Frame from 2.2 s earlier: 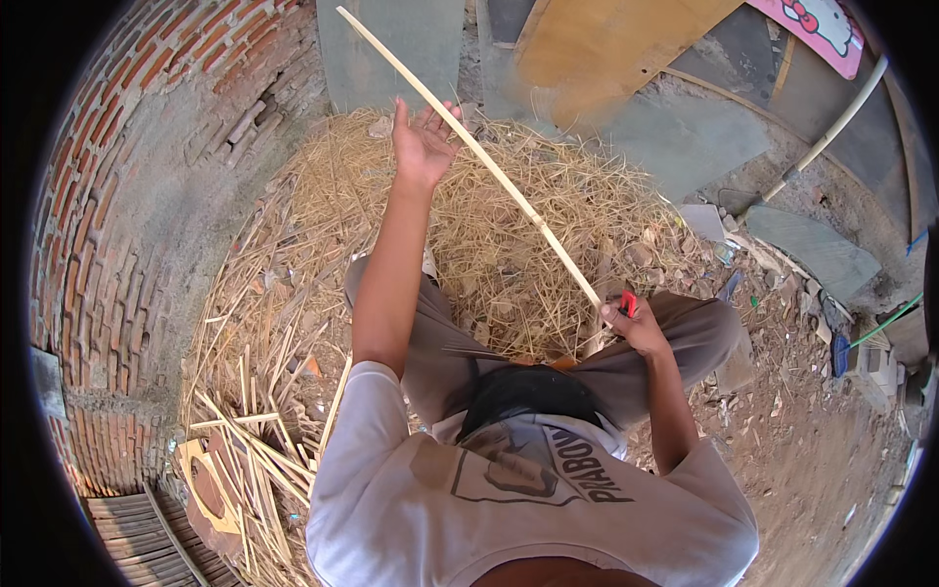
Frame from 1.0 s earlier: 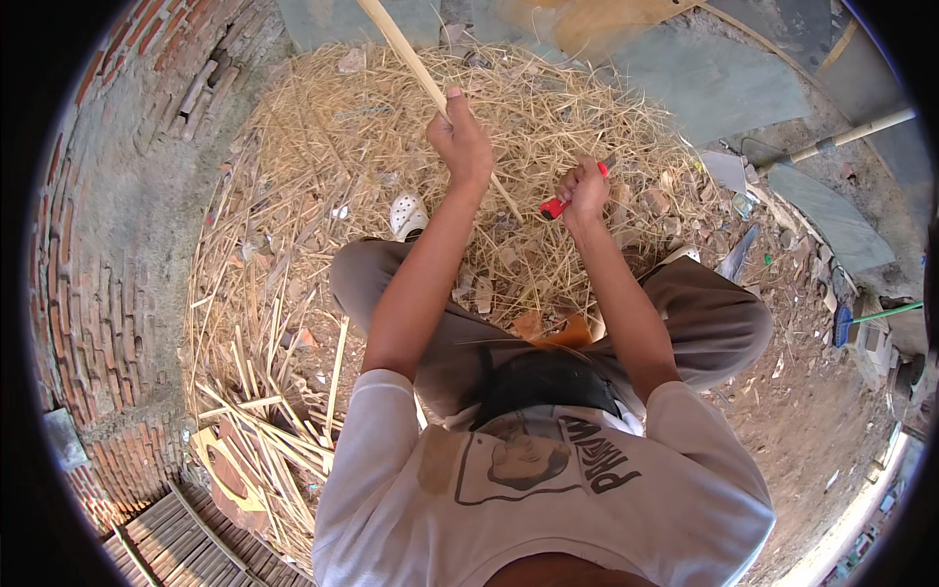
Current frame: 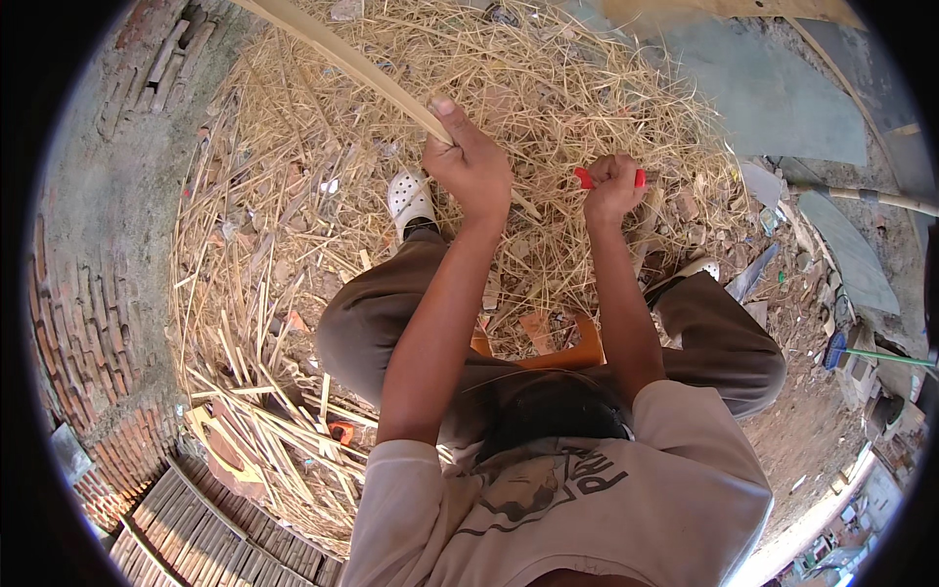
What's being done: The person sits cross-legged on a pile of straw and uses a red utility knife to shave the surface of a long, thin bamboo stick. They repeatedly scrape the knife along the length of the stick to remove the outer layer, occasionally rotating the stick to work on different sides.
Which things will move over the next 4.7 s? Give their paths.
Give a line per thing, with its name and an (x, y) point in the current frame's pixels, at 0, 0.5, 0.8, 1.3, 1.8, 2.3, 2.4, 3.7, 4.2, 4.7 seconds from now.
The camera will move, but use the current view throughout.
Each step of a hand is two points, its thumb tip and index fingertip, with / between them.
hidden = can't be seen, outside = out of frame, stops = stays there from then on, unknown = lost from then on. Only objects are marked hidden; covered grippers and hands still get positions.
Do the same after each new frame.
thin bamboo strip: (403, 100) (421, 116) (439, 132) (211, 219) (192, 252) (508, 284) (555, 298) (656, 294) (673, 271) (673, 269)
red utility knife: (610, 178) (593, 196) (594, 226) (496, 253) (518, 270) (687, 276) (707, 304) hidden (737, 264) (715, 237)
left hand: (445, 102)/(476, 146) (441, 109)/(473, 156) (448, 107)/(475, 151) (187, 199)/(246, 220) (166, 235)/(224, 250) (242, 314)/(292, 344) (266, 334)/(316, 356) (685, 275)/(666, 305) (678, 283)/(658, 307) (683, 299)/(658, 294)
right hand: (615, 153)/(611, 177) (612, 170)/(610, 196) (604, 187)/(615, 215) (482, 261)/(493, 266) (505, 251)/(500, 258) (718, 233)/(689, 261) (732, 264)/(696, 283) (758, 252)/(734, 252) (714, 267)/(732, 257) (718, 246)/(687, 254)

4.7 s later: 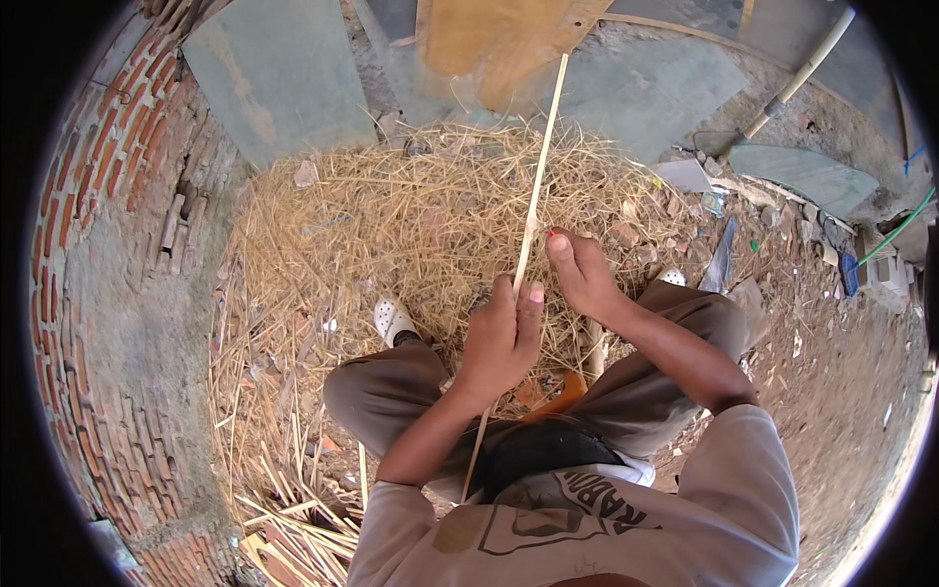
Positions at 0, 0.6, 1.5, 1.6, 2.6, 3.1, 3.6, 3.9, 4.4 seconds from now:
thin bamboo strip: (519, 276) (528, 266) (522, 279) (522, 279) (512, 300) (520, 315) stops
red utility knife: (556, 235) (559, 239) (565, 246) (565, 244) (549, 258) (569, 234) (558, 268) stops
left hand: (538, 293)/(523, 301) (534, 306)/(536, 330) (509, 280)/(519, 324) (511, 281)/(520, 325) (500, 303)/(512, 342) (510, 320)/(520, 358) stops
right hand: (549, 240)/(551, 262) (552, 213)/(560, 239) (534, 271)/(568, 239) (533, 271)/(567, 237) (515, 287)/(556, 252) (537, 260)/(573, 223) (527, 306)/(565, 257) stops

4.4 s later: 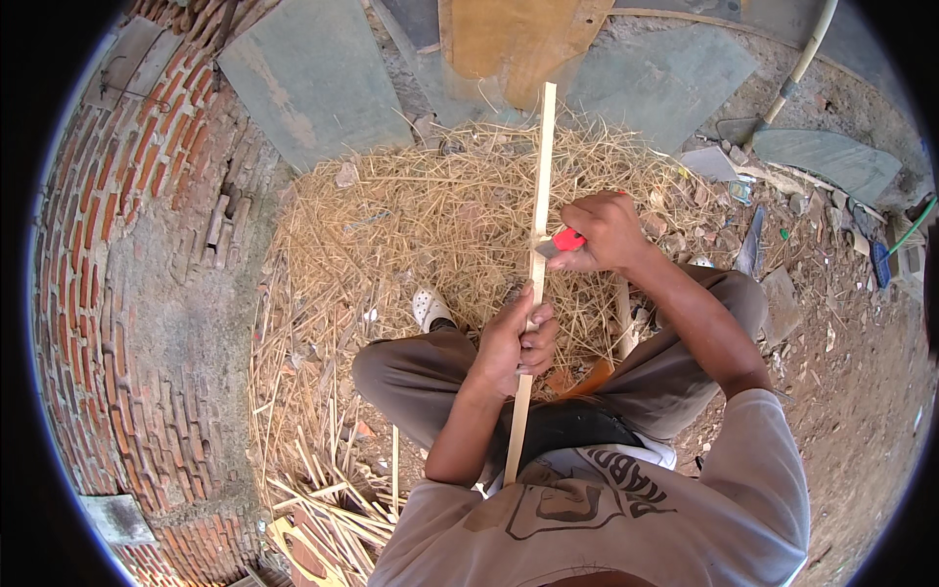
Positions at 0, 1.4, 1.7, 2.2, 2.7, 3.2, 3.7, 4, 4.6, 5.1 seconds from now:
thin bamboo strip: (536, 282) (531, 297) (524, 302) (507, 302) (522, 306) (524, 318) (497, 337) (517, 335) (522, 334) (520, 328)
red utility knife: (574, 236) (570, 235) (568, 229) (563, 237) (558, 244) (560, 247) (594, 190) (549, 261) (558, 250) (560, 243)
left hand: (524, 284)/(534, 322) (526, 290)/(532, 323) (519, 285)/(524, 316) (506, 281)/(515, 312) (518, 292)/(522, 324) (522, 300)/(527, 331) (500, 311)/(500, 339) (516, 307)/(515, 336) (523, 302)/(523, 333) (520, 294)/(522, 321)
right hand: (544, 271)/(580, 230) (545, 271)/(578, 223) (542, 260)/(576, 222) (523, 249)/(550, 273) (533, 270)/(571, 238) (535, 281)/(572, 242) (561, 229)/(597, 204) (529, 296)/(557, 255) (539, 287)/(566, 241) (535, 269)/(572, 241)

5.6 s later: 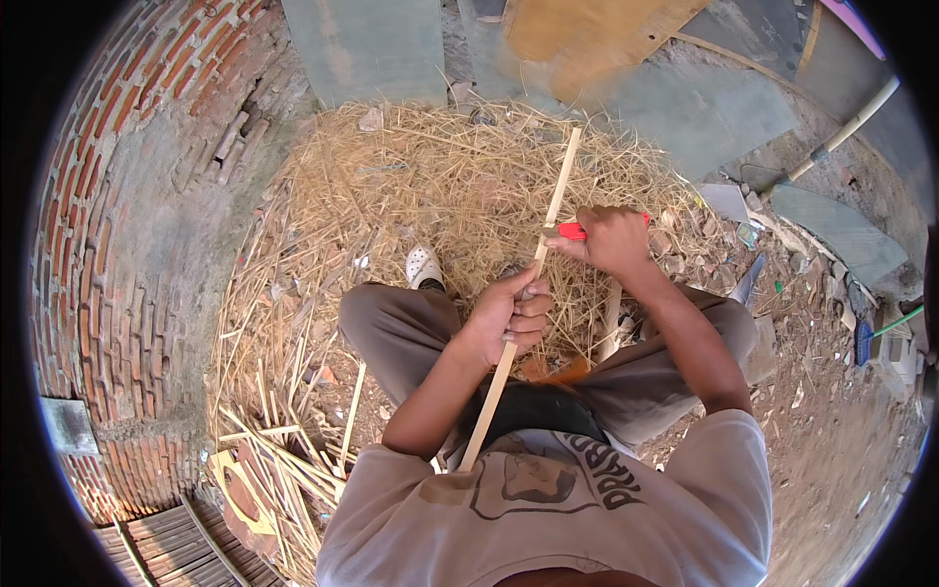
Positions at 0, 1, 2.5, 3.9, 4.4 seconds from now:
thin bamboo strip: (527, 293) (548, 325) (536, 326) (552, 329) (451, 328)
red utility knife: (584, 229) (604, 231) (649, 205) (614, 238) (613, 215)
left hand: (533, 261)/(529, 290) (558, 294)/(552, 323) (540, 300)/(535, 330) (557, 297)/(550, 327) (451, 290)/(458, 318)
right hand: (548, 246)/(592, 236) (592, 281)/(618, 232) (635, 195)/(648, 210) (585, 273)/(619, 230) (594, 213)/(619, 219)

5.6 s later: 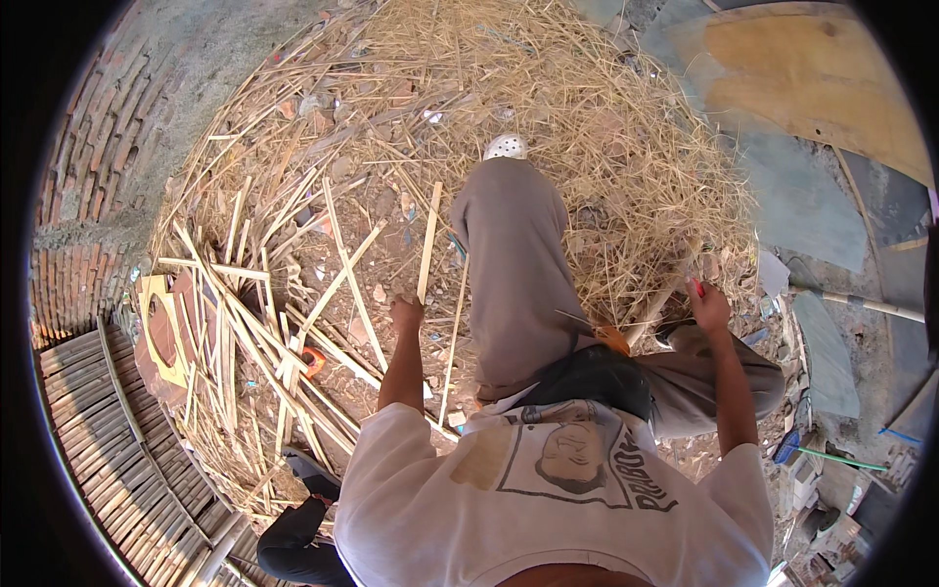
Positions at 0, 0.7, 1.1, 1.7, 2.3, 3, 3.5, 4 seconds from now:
red utility knife: (698, 292) (702, 290) (619, 269) (565, 254) (529, 208) (529, 209) stops
wider bamboo strip with a node at one end: (421, 293) (356, 278) (340, 207) (521, 69) (505, 32) (480, 48) (473, 47) (472, 49)
left hand: (416, 296)/(399, 292) (357, 266)/(349, 278) (317, 198)/(340, 201) (522, 23)/(529, 33) (500, 17)/(505, 20) (457, 26)/(488, 32) (441, 33)/(478, 36) (442, 34)/(476, 41)
right hand: (691, 281)/(701, 299) (688, 282)/(698, 295) (611, 271)/(619, 276) (558, 258)/(560, 265) (526, 210)/(525, 206) (527, 217)/(533, 215) stops

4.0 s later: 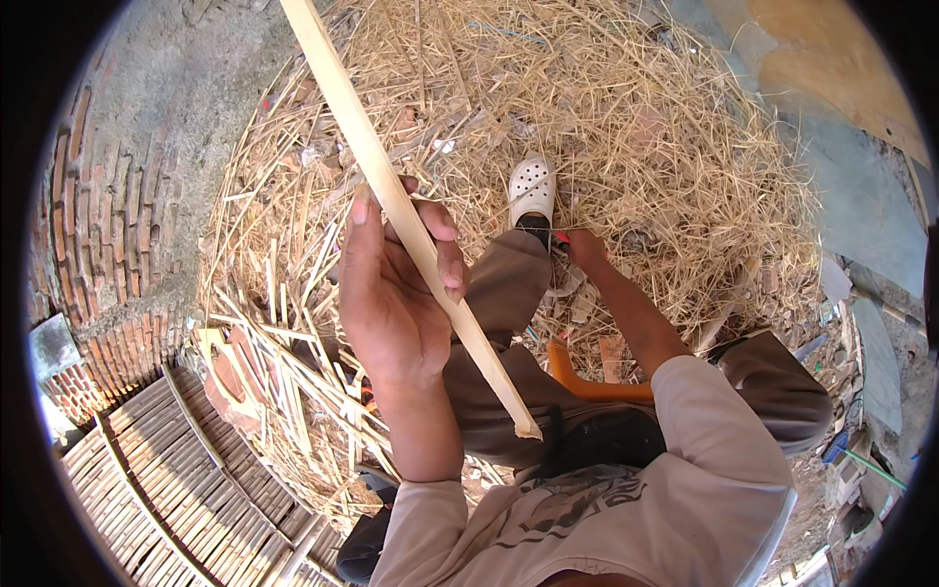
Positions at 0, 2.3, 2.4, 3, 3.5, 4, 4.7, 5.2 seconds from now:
red utility knife: (563, 238) (862, 396) (861, 397) (864, 392) (840, 370) (815, 361) (833, 331) (842, 328)
wider bamboo strip with a node at one end: (399, 208) (872, 373) (868, 376) (869, 405) (837, 327) (774, 301) (761, 319) (771, 336)
small black knife end cap: hidden (858, 381) (858, 381) (858, 398) (821, 359) (811, 294) (796, 301) (800, 308)
left hand: (345, 208)/(403, 185) (886, 398)/(868, 366) (887, 398)/(869, 365) (867, 427)/(859, 403) (840, 360)/(820, 348) (820, 291)/(805, 274) (801, 295)/(789, 286) (802, 301)/(799, 295)
right hand: (566, 248)/(569, 240) (854, 390)/(854, 385) (854, 390)/(854, 385) (845, 391)/(850, 379) (835, 361)/(827, 356) (845, 331)/(811, 341) (866, 316)/(849, 319) (867, 327)/(860, 323)

